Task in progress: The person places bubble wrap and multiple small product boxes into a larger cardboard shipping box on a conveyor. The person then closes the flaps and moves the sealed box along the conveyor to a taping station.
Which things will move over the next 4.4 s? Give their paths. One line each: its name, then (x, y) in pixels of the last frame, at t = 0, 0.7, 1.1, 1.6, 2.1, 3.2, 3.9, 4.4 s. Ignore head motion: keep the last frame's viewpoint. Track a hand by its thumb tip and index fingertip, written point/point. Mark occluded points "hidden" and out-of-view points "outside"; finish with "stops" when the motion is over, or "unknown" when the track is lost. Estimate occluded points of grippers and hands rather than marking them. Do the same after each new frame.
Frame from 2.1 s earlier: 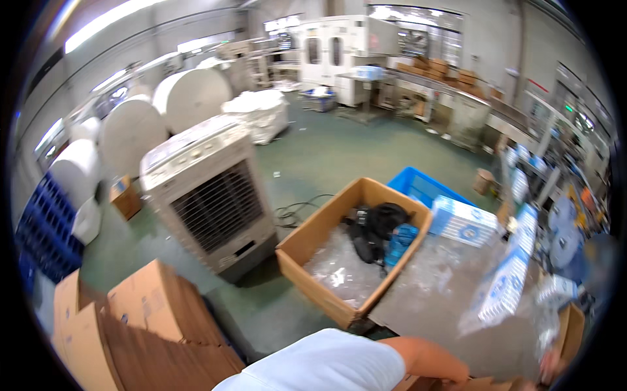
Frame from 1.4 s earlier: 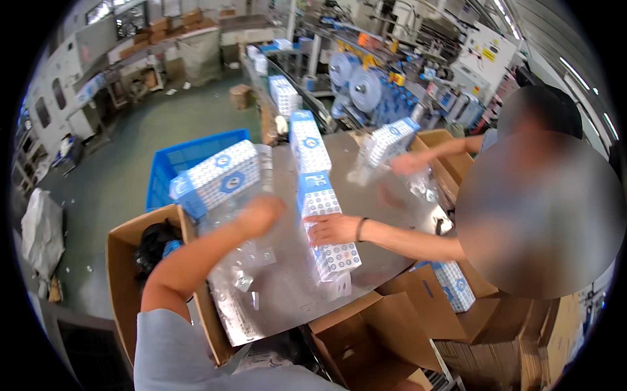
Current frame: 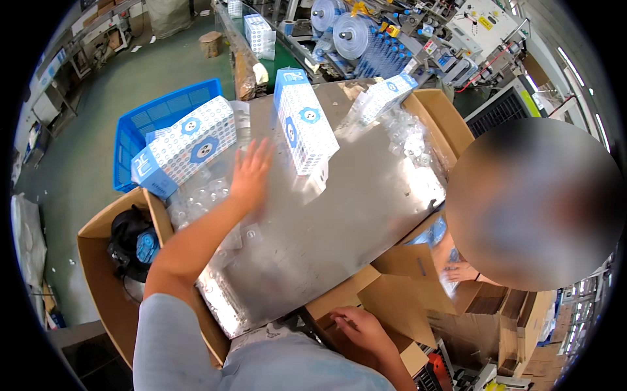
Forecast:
blue and white tissue pack: (305, 122) (340, 183) (332, 193) (477, 264) (460, 347) (343, 327) stops
blue and white tissue pack: (260, 36) (260, 36) (311, 102) (364, 182) (363, 345) hidden hidden hidden
small clear plastic piece: hidden hidden hidden hidden hidden (242, 246) (342, 330) hidden
left hand: (268, 179)/(272, 147) (334, 131)/(359, 108) (330, 146)/(347, 111) (338, 165)/(336, 175) (341, 333)/(351, 333) (235, 232)/(231, 228) (336, 327)/(335, 325) (330, 285)/(337, 279)
right hand: (337, 322)/(333, 316) (345, 230)/(371, 197) (329, 228)/(346, 196) (453, 321)/(492, 313) (427, 372)/(443, 365) (264, 260)/(262, 250) (343, 346)/(342, 341) (339, 322)/(336, 316)

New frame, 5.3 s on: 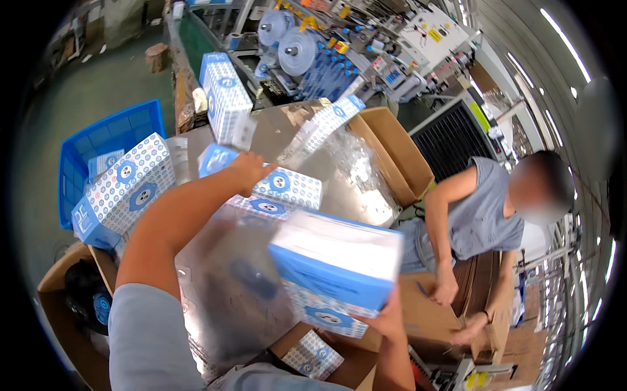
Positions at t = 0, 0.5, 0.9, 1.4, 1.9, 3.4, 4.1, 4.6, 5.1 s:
blue and white tissue pack: (333, 274) (453, 360) (412, 375) (330, 336) (337, 344) (337, 344) (337, 344) (337, 344) hidden
blue and white tissue pack: (263, 186) (354, 283) (298, 374) (311, 371) stops
blue and white tissue pack: (225, 98) (225, 98) (225, 98) (225, 98) (248, 154) (274, 277) (285, 289) (450, 352) (372, 354)
blue and white tissue pack: hidden hidden hidden (207, 30) (207, 30) (247, 148) (270, 198) (339, 269) (345, 370)
left hand: (249, 196)/(269, 167) (319, 262)/(317, 261) (291, 369)/(304, 358) (305, 313)/(308, 304) (269, 193)/(258, 168) (233, 170)/(246, 151) (262, 213)/(279, 175) (310, 257)/(314, 255) (309, 358)/(331, 355)
right hand: (348, 315)/(379, 265) (442, 383)/(454, 373) (395, 389)/(413, 373) (304, 330)/(305, 315) (303, 332)/(301, 324) (274, 295)/(285, 253) (272, 295)/(285, 258) (426, 375)/(453, 365) (380, 370)/(387, 357)

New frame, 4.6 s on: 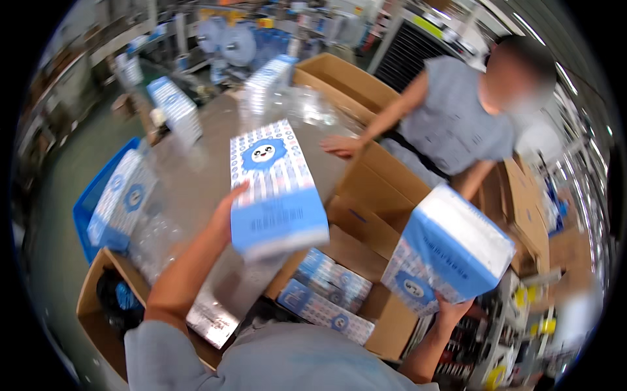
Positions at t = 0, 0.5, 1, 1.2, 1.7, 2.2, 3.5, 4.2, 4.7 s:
brown cardboard shipping box: (341, 293) (341, 293) (341, 293) (341, 293) (341, 293) (356, 291) (454, 300) (473, 311) (488, 329)
blue and white tissue pack: (449, 251) (351, 274) (349, 262) (347, 260) (359, 268) (364, 272) hidden hidden hidden
blue and white tissue pack: (276, 188) (342, 302) (348, 288) (351, 286) (351, 286) (351, 286) hidden hidden hidden
left hand: (249, 187)/(263, 188) (318, 303)/(339, 295) (311, 308)/(321, 288) (308, 308)/(317, 288) (343, 261)/(336, 252) (334, 276)/(340, 254) (401, 306)/(393, 283) (435, 317)/(438, 298) (340, 307)/(344, 302)
right hand: (436, 289)/(469, 271) (385, 295)/(387, 278) (331, 282)/(352, 255) (310, 264)/(325, 242) (358, 279)/(374, 265) (378, 312)/(396, 298) (449, 269)/(456, 261) (440, 318)/(451, 316) outside

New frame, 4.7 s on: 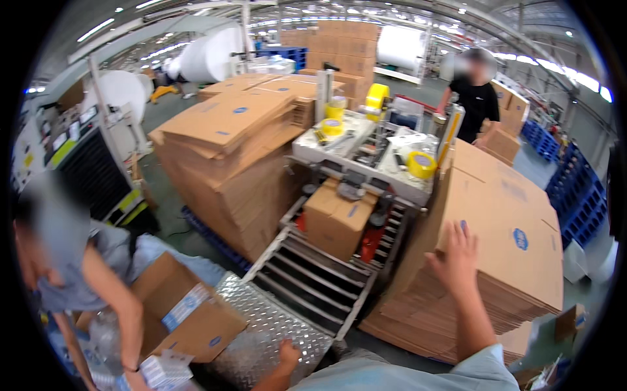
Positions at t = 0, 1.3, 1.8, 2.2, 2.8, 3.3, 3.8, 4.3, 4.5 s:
brown cardboard shipping box: (502, 225) (251, 342) (263, 365) (290, 354) (267, 368) (276, 334) (313, 326) (312, 334) (306, 343)
left hand: (297, 346)/(292, 339) (197, 371)/(203, 382) outside (322, 372)/(294, 380) (263, 382)/(239, 366) outside (261, 362)/(254, 348) (269, 370)/(248, 367) (276, 382)/(266, 379)
right hand: (434, 261)/(441, 232) (276, 301)/(264, 291) (294, 350)/(301, 338) (255, 314)/(256, 309) (291, 267)/(286, 265) (337, 280)/(328, 285) (350, 278)/(344, 269) (367, 279)/(358, 274) (352, 290)/(345, 286)

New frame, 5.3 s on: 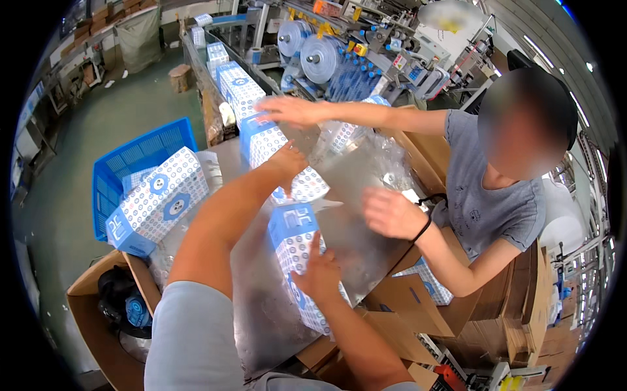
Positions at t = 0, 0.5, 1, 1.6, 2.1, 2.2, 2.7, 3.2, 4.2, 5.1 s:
blue and white tissue pack: (306, 264) (464, 342) (409, 353) (342, 362) stops
blue and white tissue pack: (279, 161) (359, 267) (374, 378) hidden hidden hidden hidden hidden hidden hidden
blue and white tissue pack: hidden hidden hidden (227, 89) (227, 89) (227, 89) (227, 89) (227, 89) (331, 254) (428, 302)
blue and white tissue pack: hidden hidden hidden hidden (210, 49) (210, 49) (210, 49) (210, 49) (210, 49) (294, 207)
small clear plastic piece: hidden hidden hidden (198, 253) (208, 242) (209, 242) (253, 259) (328, 363) hidden hidden
left hand: (281, 189)/(307, 166) (334, 265)/(366, 231) (350, 376)/(366, 370) (188, 266)/(189, 241) (196, 250)/(198, 232) (197, 252)/(198, 233) (241, 269)/(253, 248) (314, 360)/(319, 362) (323, 200)/(342, 183) (282, 195)/(282, 202)
right hand: (299, 274)/(327, 236) (439, 379)/(463, 361) (406, 382)/(428, 359) (327, 354)/(326, 350) (231, 266)/(221, 259) (227, 259)/(220, 251) (311, 300)/(304, 294) (337, 374)/(336, 368) (327, 280)/(355, 249) (417, 331)/(444, 303)

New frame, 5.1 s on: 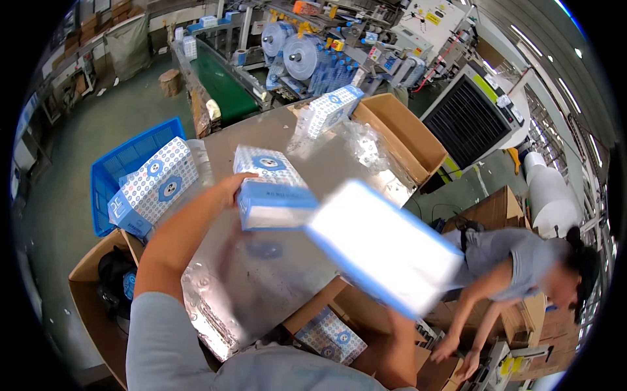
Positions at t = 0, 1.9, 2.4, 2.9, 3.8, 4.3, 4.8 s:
blue and white tissue pack: (384, 246) (333, 302) (349, 315) (354, 322) (361, 319) (351, 285) (351, 285)
blue and white tissue pack: (272, 188) (316, 317) (326, 329) (327, 342) stops
blue and white tissue pack: (189, 47) (189, 47) (189, 47) (189, 47) (273, 189) (266, 181) (241, 187)
blue and white tissue pack: hidden (200, 51) (200, 51) (200, 51) (200, 51) (200, 51) (248, 147)
left hand: (260, 175)/(262, 183) (330, 350)/(318, 337) (333, 351)/(323, 340) (318, 321)/(316, 313) (255, 171)/(278, 157) (266, 163)/(290, 145) (269, 180)/(284, 144)
right hand: (389, 289)/(416, 263) (316, 305)/(319, 293) (320, 313)/(326, 302) (319, 331)/(321, 323) (355, 338)/(372, 315) (327, 294)/(344, 267) (278, 272)/(270, 234)

